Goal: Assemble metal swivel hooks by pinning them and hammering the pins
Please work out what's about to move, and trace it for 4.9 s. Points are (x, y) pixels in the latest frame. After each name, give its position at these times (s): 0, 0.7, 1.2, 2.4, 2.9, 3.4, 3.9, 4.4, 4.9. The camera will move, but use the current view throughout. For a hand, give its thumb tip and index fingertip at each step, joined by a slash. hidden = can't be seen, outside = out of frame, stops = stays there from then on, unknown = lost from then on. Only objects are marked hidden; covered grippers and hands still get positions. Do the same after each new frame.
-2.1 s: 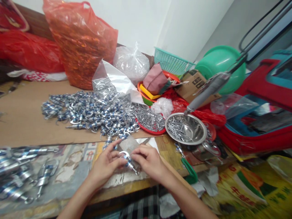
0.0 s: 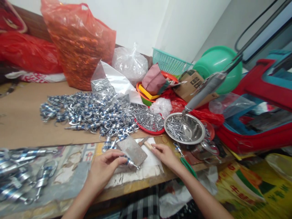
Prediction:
wooden-handled hammer: (155, 152) (167, 163) stops
left hand: (125, 157)/(125, 156) (128, 158)/(132, 157) (129, 159)/(129, 148) (128, 159)/(132, 162) (128, 161)/(130, 166) (124, 164)/(129, 165) (128, 162)/(128, 156) (132, 159)/(125, 144) (130, 160)/(124, 143)
right hand: (154, 149)/(151, 143) (153, 122)/(151, 123) (135, 155)/(128, 159) (136, 167)/(131, 164) (135, 168)/(128, 167) (138, 171)/(127, 170) (133, 168)/(130, 165) (147, 125)/(146, 125) (150, 126)/(148, 125)

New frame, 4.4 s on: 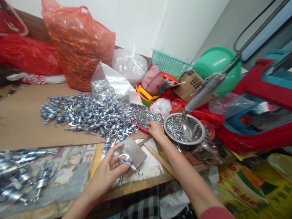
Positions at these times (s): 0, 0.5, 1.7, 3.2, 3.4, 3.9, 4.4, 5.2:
wooden-handled hammer: (164, 164) (164, 164) (164, 164) (155, 157) (164, 164) stops
silver and blue swivel hook: hidden hidden hidden (106, 147) (108, 142) (113, 142) (129, 160) (132, 159)
left hand: (131, 160)/(125, 145) (130, 162)/(124, 144) (129, 162)/(123, 145) (85, 146)/(82, 140) (111, 141)/(109, 140) (113, 145)/(110, 139) (129, 162)/(130, 156) (127, 160)/(128, 159)
right hand: (147, 126)/(146, 126) (150, 127)/(148, 126) (146, 148)/(144, 146) (155, 142)/(152, 137) (149, 127)/(149, 123) (153, 123)/(151, 123) (149, 127)/(150, 124) (147, 125)/(147, 126)

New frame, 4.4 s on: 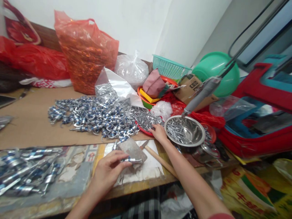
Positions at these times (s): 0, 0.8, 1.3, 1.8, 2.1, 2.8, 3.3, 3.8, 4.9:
left hand: (130, 161)/(130, 156) (128, 160)/(129, 159) (127, 161)/(127, 155) (127, 160)/(125, 149) (125, 162)/(128, 156) (125, 161)/(129, 158) (124, 162)/(128, 160) (124, 163)/(129, 161) (128, 163)/(129, 165)
right hand: (150, 129)/(151, 126) (148, 127)/(148, 128) (148, 127)/(145, 127) (131, 157)/(124, 157) (130, 157)/(126, 158) (131, 158)/(126, 158) (134, 162)/(124, 164) (133, 160)/(125, 158) (137, 173)/(130, 171)

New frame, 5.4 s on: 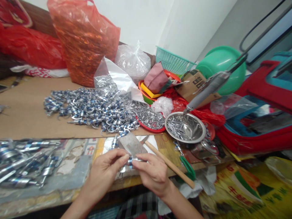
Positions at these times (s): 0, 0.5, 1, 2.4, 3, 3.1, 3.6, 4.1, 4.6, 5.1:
wooden-handled hammer: (167, 162) (167, 162) (167, 162) (167, 162) (167, 162) (167, 162) (164, 157) (168, 169) (160, 152) (169, 160)
left hand: (128, 156)/(130, 159) (130, 157)/(122, 141) (130, 154)/(123, 139) (129, 156)/(119, 136) (129, 156)/(119, 136) (129, 156)/(119, 136) (129, 156)/(119, 136) (129, 155)/(118, 136) (127, 157)/(129, 157) (130, 156)/(132, 157)
right hand: (139, 165)/(130, 165) (140, 150)/(137, 150) (155, 125)/(151, 123) (129, 152)/(125, 152) (128, 153)/(124, 154) (128, 151)/(124, 152) (157, 154)/(156, 149) (159, 168)/(147, 155) (157, 148)/(154, 143) (149, 123)/(149, 122)

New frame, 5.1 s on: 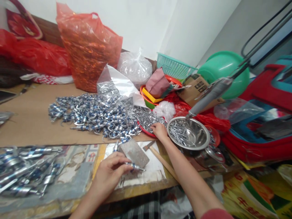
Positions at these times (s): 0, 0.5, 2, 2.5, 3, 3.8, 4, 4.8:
left hand: (131, 164)/(133, 165) (132, 166)/(134, 166) (134, 166)/(138, 163) (132, 162)/(133, 165) (133, 165)/(126, 148) (131, 165)/(123, 144) (131, 165)/(124, 145) (130, 165)/(126, 146)
right hand: (151, 128)/(150, 127) (149, 130)/(150, 126) (138, 164)/(145, 154) (143, 170)/(135, 166) (148, 144)/(145, 143) (149, 136)/(147, 134) (137, 156)/(132, 155) (133, 160)/(128, 156)

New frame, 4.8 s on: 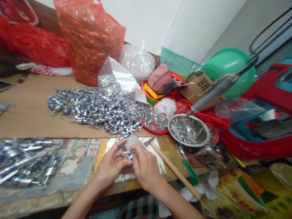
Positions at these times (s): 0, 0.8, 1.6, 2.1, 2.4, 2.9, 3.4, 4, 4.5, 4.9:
wooden-handled hammer: (172, 166) (172, 161) (164, 153) (173, 163) stops
silver and blue swivel hook: (130, 161) (135, 165) (134, 164) (135, 161) (135, 160) (134, 158) (138, 162) (134, 161) (135, 164) (136, 165)
left hand: (132, 160)/(127, 141) (134, 159)/(127, 140) (132, 160)/(131, 158) (134, 161)/(136, 161) (133, 161)/(134, 155) (134, 162)/(137, 156) (135, 162)/(137, 162) (137, 165)/(132, 148) (135, 162)/(130, 147) (135, 161)/(128, 148)
right hand: (136, 154)/(130, 151) (167, 163)/(163, 151) (158, 144)/(154, 141) (153, 126)/(151, 124) (158, 126)/(156, 122) (137, 158)/(140, 147) (147, 171)/(139, 169) (139, 167)/(137, 164) (154, 125)/(152, 120) (145, 144)/(144, 145)

